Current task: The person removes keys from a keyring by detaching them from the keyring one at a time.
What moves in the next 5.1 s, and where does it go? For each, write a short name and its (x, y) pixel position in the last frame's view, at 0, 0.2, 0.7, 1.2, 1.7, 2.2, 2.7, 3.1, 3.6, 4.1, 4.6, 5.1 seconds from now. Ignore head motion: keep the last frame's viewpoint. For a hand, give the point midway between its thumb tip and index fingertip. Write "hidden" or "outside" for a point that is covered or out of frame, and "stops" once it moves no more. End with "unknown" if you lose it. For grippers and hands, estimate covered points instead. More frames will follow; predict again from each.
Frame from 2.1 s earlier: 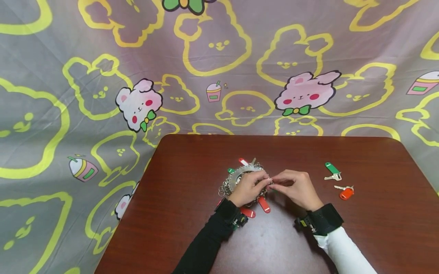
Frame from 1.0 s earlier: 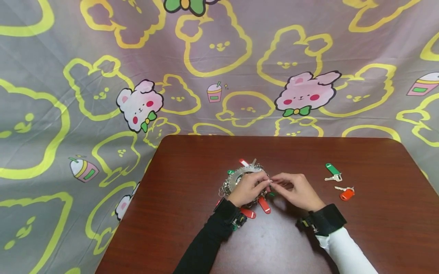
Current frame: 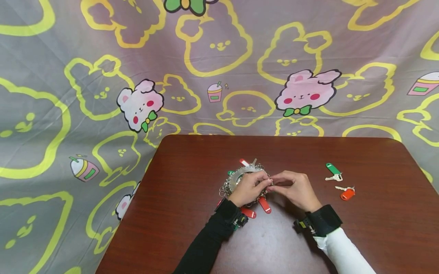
key with green tag and white label: (275, 192) (275, 192) (275, 192) (274, 188) (274, 187) (275, 198) (278, 201) (301, 174) (318, 169) (322, 168) stops
key with red tag: (264, 205) (264, 205) (264, 205) (264, 205) (264, 205) (264, 205) (264, 205) (264, 205) (264, 205) (262, 202) (279, 194) (281, 186)
right hand: (269, 185) (270, 185) (270, 183) (273, 184) (273, 186) (271, 193) (279, 196) (303, 172) (314, 172) (264, 201) (275, 197) (275, 189)

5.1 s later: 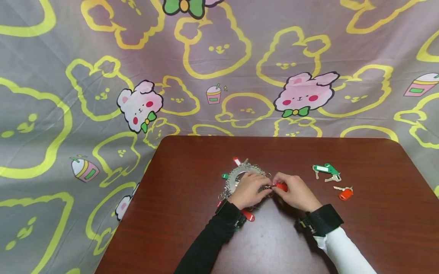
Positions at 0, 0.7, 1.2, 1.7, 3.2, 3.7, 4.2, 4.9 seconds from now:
key with red tag: (280, 186) (276, 188) (277, 190) (275, 186) (273, 185) stops
left hand: (272, 189) (272, 187) (270, 181) (270, 181) (269, 187) (267, 184) (269, 182) (271, 178)
right hand: (273, 189) (272, 189) (271, 181) (270, 181) (274, 187) (274, 181) (274, 179) (275, 176)

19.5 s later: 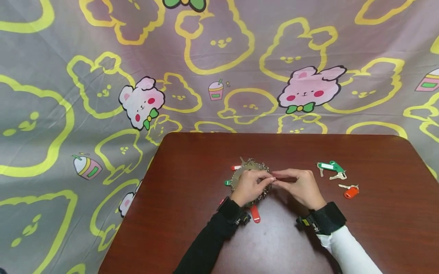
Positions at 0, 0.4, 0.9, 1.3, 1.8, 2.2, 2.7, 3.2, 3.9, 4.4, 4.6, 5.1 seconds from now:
key with red tag: (276, 180) (277, 179) (316, 180) (320, 181) stops
key with red tag: (256, 215) (256, 215) (256, 215) (256, 215) (256, 215) (269, 205) (279, 194) (278, 192) (277, 190) (278, 183) (282, 179) (283, 179)
left hand: (274, 180) (273, 178) (274, 181) (275, 184) (263, 193) (263, 191) (268, 196) (273, 190) (272, 183) (273, 181) stops
right hand: (274, 179) (277, 177) (317, 172) (317, 174) (257, 214) (270, 207) (276, 194) (273, 189) (274, 185) (274, 188) (276, 185) (276, 181)

